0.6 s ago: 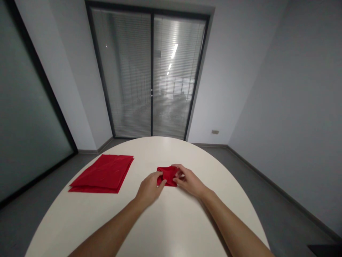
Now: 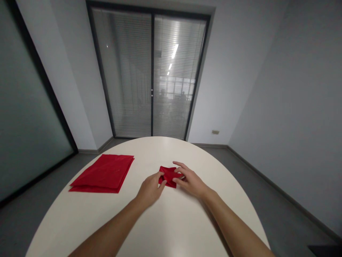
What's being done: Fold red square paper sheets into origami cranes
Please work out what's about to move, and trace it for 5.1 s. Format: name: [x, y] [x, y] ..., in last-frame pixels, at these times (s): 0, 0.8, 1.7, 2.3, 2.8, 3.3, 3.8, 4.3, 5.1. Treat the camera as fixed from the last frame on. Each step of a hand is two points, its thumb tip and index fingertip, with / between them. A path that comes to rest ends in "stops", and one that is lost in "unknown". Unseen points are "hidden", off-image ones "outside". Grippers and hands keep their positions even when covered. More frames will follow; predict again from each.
right hand: [175, 179]/[173, 176] [174, 179]/[173, 178] [176, 179]/[174, 179] [177, 179]/[174, 175] [177, 179]/[173, 172] [177, 178]/[174, 167] [177, 179]/[171, 170] [174, 182]/[172, 172] [175, 175]/[172, 174]

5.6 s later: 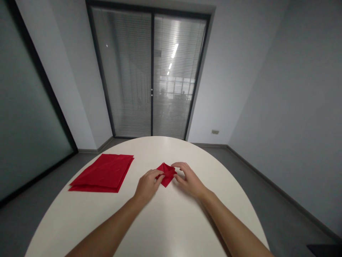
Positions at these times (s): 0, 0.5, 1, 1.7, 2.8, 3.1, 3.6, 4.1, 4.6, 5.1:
folded red origami paper: [166, 174] [167, 174] [166, 172] [167, 174] [168, 173] [167, 173] [165, 179] [167, 182] [168, 187] [170, 190]
left hand: [162, 176]/[165, 175] [162, 175]/[164, 173] [164, 174]/[166, 174] [162, 171]/[163, 173] [160, 181]/[168, 175] [157, 182]/[166, 180] [163, 182]/[165, 174] [160, 182]/[168, 177] [159, 187]/[171, 184] [165, 191]/[172, 187]
right hand: [175, 175]/[171, 167] [173, 178]/[172, 164] [172, 178]/[172, 163] [173, 182]/[170, 180] [173, 179]/[169, 169] [173, 179]/[168, 173] [172, 181]/[169, 176] [172, 183]/[167, 178] [174, 182]/[171, 182] [174, 183]/[166, 175]

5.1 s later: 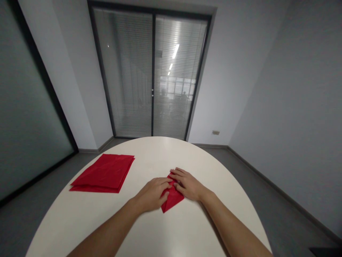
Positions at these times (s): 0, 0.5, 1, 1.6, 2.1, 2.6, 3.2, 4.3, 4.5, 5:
folded red origami paper: [172, 191] [172, 191] [172, 187] [168, 183] [169, 181] [168, 178] [168, 176] [170, 173] [170, 171] [170, 179]
left hand: [167, 193]/[174, 189] [169, 196]/[176, 187] [168, 191]/[175, 183] [166, 188]/[171, 181] [169, 192]/[171, 183] [168, 192]/[169, 183] [163, 186]/[169, 184] [160, 173]/[161, 173] [163, 172]/[162, 171] [161, 174]/[160, 166]
right hand: [176, 184]/[168, 176] [175, 181]/[171, 172] [174, 181]/[171, 171] [168, 197]/[168, 173] [173, 196]/[169, 177] [175, 186]/[171, 187] [175, 184]/[171, 186] [179, 175]/[179, 171] [178, 174]/[178, 168] [176, 172]/[175, 176]

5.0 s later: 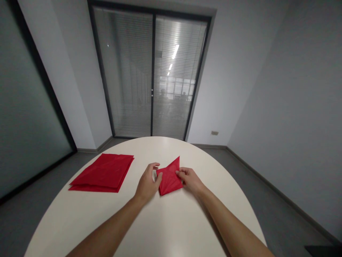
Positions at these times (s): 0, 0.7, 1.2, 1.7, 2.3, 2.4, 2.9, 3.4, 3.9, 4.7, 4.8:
left hand: [160, 173]/[160, 165] [162, 184]/[168, 179] [166, 192]/[169, 180] [162, 191]/[169, 181] [162, 185]/[166, 186] [163, 185]/[166, 186] [162, 183]/[169, 181] [163, 188]/[171, 183] [159, 187]/[168, 181] stops
right hand: [175, 171]/[174, 175] [172, 189]/[168, 179] [176, 184]/[172, 184] [179, 190]/[171, 182] [176, 185]/[174, 182] [176, 182]/[174, 182] [174, 177]/[172, 175] [170, 181]/[166, 178] [175, 184]/[166, 179] [175, 184]/[171, 185] [176, 184]/[172, 185]

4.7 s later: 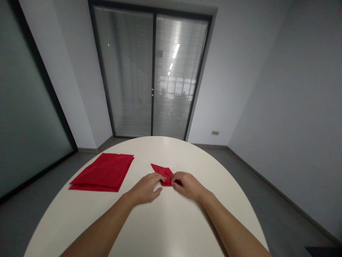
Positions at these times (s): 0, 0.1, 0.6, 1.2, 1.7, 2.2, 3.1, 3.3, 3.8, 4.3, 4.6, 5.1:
left hand: [161, 189]/[166, 182] [162, 187]/[166, 182] [161, 178]/[163, 175] [160, 181]/[166, 181] [163, 182]/[166, 182] [167, 185]/[168, 181] [166, 191]/[169, 182] [166, 192]/[169, 182] [167, 193]/[172, 183] [167, 191]/[170, 175] [166, 189]/[168, 172] [164, 185]/[167, 170]
right hand: [175, 184]/[171, 185] [176, 184]/[172, 185] [172, 183]/[168, 180] [173, 189]/[165, 189] [173, 192]/[165, 193] [176, 189]/[170, 189] [173, 192]/[168, 192] [173, 185]/[167, 180] [173, 183]/[168, 175] [173, 180]/[168, 175] [175, 183]/[171, 180] [177, 186]/[174, 187]

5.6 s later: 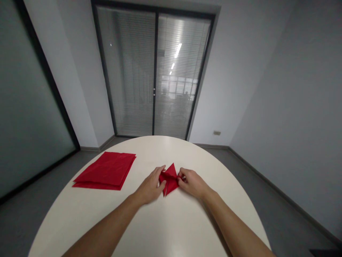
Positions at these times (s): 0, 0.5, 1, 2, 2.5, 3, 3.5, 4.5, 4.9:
folded red origami paper: [170, 180] [169, 182] [170, 182] [175, 177] [177, 178] stops
left hand: [164, 180]/[167, 166] [162, 174]/[164, 175] [163, 173]/[165, 172] [173, 185]/[173, 170] [172, 189]/[176, 183] [170, 186]/[175, 183] [166, 182]/[170, 184] [166, 180]/[167, 184] [165, 180]/[165, 183]
right hand: [180, 180]/[179, 181] [176, 179]/[178, 180] [176, 174]/[176, 175] [181, 166]/[180, 167] [180, 169]/[180, 169] [186, 169]/[183, 167] [190, 179]/[183, 179] [187, 175]/[184, 177] [188, 174]/[186, 177]

